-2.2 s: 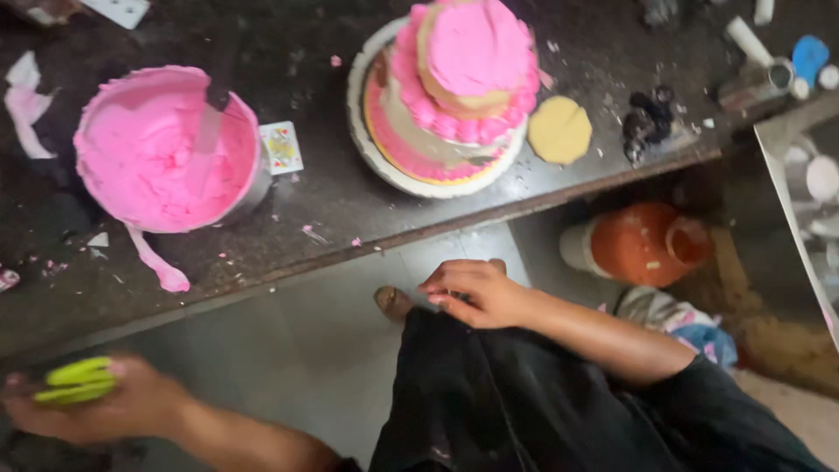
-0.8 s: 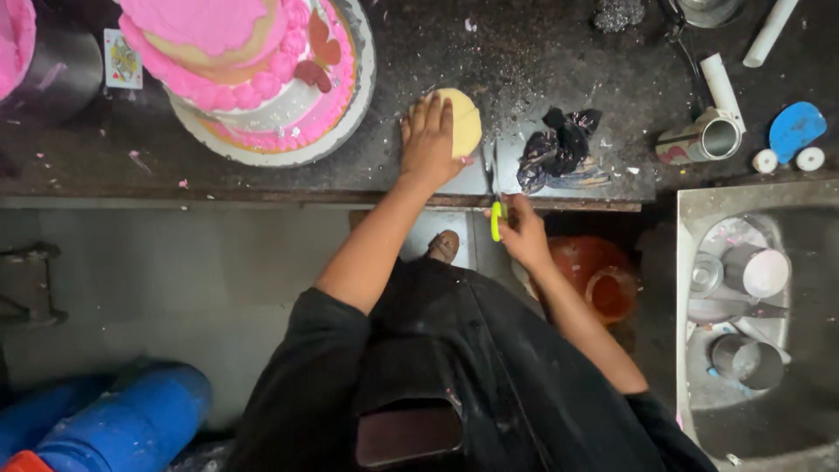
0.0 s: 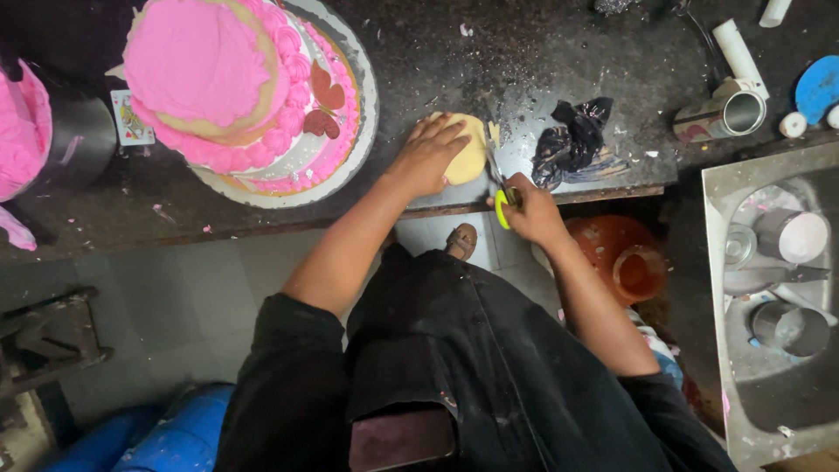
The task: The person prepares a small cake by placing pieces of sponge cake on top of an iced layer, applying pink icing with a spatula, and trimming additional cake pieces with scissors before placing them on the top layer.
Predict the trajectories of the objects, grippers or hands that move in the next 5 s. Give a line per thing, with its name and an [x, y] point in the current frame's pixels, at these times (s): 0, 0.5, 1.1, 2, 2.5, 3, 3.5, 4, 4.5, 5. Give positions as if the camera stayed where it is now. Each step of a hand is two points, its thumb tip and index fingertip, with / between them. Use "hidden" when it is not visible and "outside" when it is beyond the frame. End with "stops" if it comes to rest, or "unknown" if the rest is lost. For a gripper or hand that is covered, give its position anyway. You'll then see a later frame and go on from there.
green-handled scissors: [498, 186] [501, 175] [474, 126] [495, 163] [494, 167] [487, 162] [489, 174] [487, 177] [487, 171] [495, 168]
round sponge cake slice: [460, 148] [455, 148] [442, 147] [444, 131] [448, 140] [444, 133] [441, 149] [444, 157] [450, 153] [452, 163]
left hand: [445, 180]/[466, 134] [430, 179]/[465, 148] [440, 177]/[406, 127] [461, 165]/[445, 119] [434, 169]/[454, 135] [465, 158]/[430, 115] [446, 181]/[433, 124] [432, 185]/[440, 125] [450, 183]/[430, 124] [444, 196]/[441, 132]
right hand: [499, 203]/[511, 190] [509, 196]/[514, 177] [473, 147]/[474, 122] [499, 182]/[502, 155] [504, 185]/[503, 159] [499, 183]/[495, 153] [494, 191]/[494, 161] [499, 194]/[492, 164] [499, 190]/[493, 156] [505, 187]/[495, 154]

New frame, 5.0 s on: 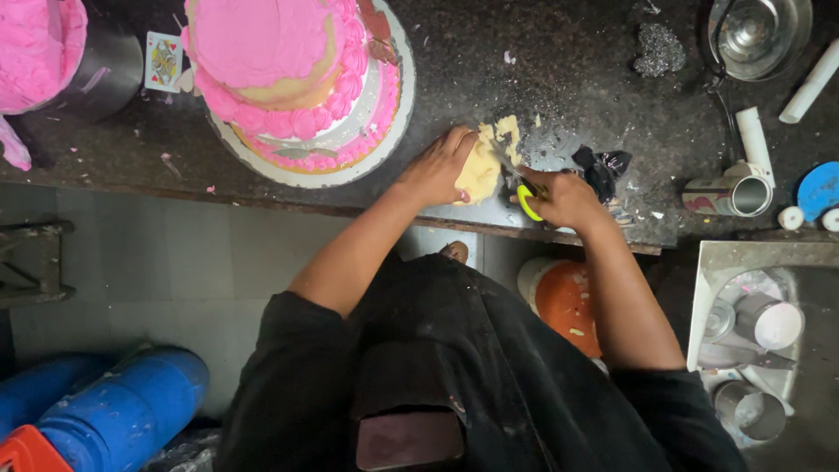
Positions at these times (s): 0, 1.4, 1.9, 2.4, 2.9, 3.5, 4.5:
green-handled scissors: [519, 181] [540, 95] stops
round sponge cake slice: [475, 169] [421, 188] [386, 251] [153, 49] [132, 5] outside [46, 22]
left hand: [464, 200]/[474, 136] [406, 218]/[432, 216] [354, 243]/[410, 221] [96, 34]/outside [80, 2]/[214, 3] [125, 93]/[70, 36] [148, 131]/[143, 119]
right hand: [525, 201]/[521, 168] [433, 230]/[415, 166] [414, 281]/[375, 226] [237, 121]/outside [237, 82]/outside [186, 56]/outside [209, 129]/[208, 122]

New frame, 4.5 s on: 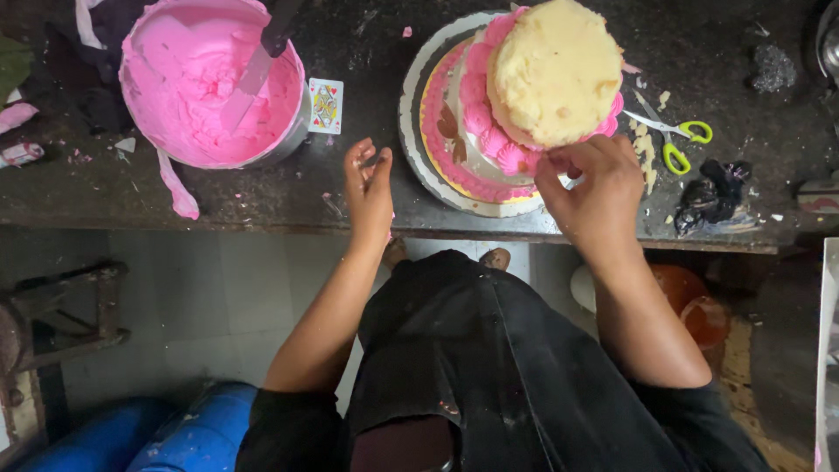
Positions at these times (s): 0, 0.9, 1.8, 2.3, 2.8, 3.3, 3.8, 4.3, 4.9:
round sponge cake slice: [557, 71] [557, 71] [557, 71] [564, 51] [570, 53] [569, 47] [562, 42] [587, 47] [576, 40]
pink tiered cake on turntable: [509, 118] [514, 122] [512, 118] [510, 111] [511, 109] [510, 105] [510, 101] stops
left hand: [388, 155]/[369, 142] [401, 165]/[422, 172] [399, 148]/[424, 150] [414, 145]/[436, 148] [416, 145]/[436, 147] [418, 145]/[437, 147] [418, 149]/[452, 160] [413, 142]/[453, 150] [420, 154]/[453, 162]
right hand: [548, 165]/[555, 159] [548, 187]/[549, 172] [602, 129]/[609, 88] [521, 77]/[534, 14] [510, 94]/[533, 16] [514, 105]/[523, 13] [545, 106]/[555, 2] [540, 117]/[555, 35] [532, 97]/[532, 23]

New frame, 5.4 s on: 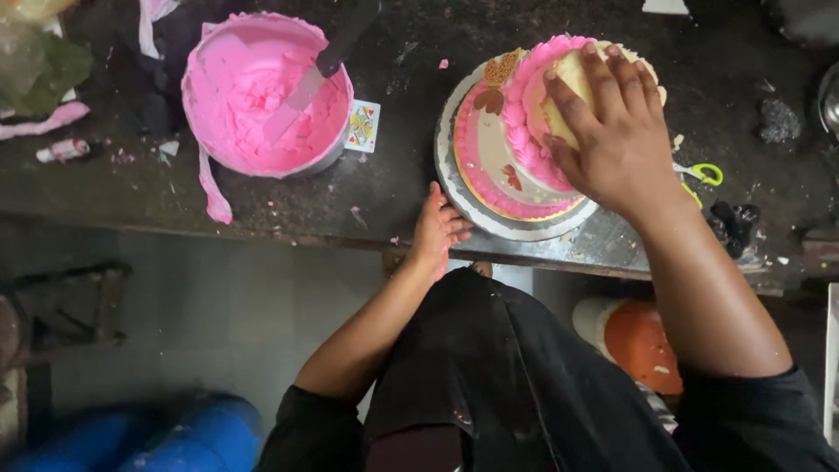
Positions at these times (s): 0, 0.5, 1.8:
round sponge cake slice: [593, 94] [627, 95] [627, 95]
pink tiered cake on turntable: [530, 142] [550, 137] [550, 137]
left hand: [433, 187]/[461, 194] [428, 200]/[441, 196] [442, 202]/[440, 195]
right hand: [547, 140]/[551, 73] [724, 190]/[734, 168] [661, 93]/[666, 82]

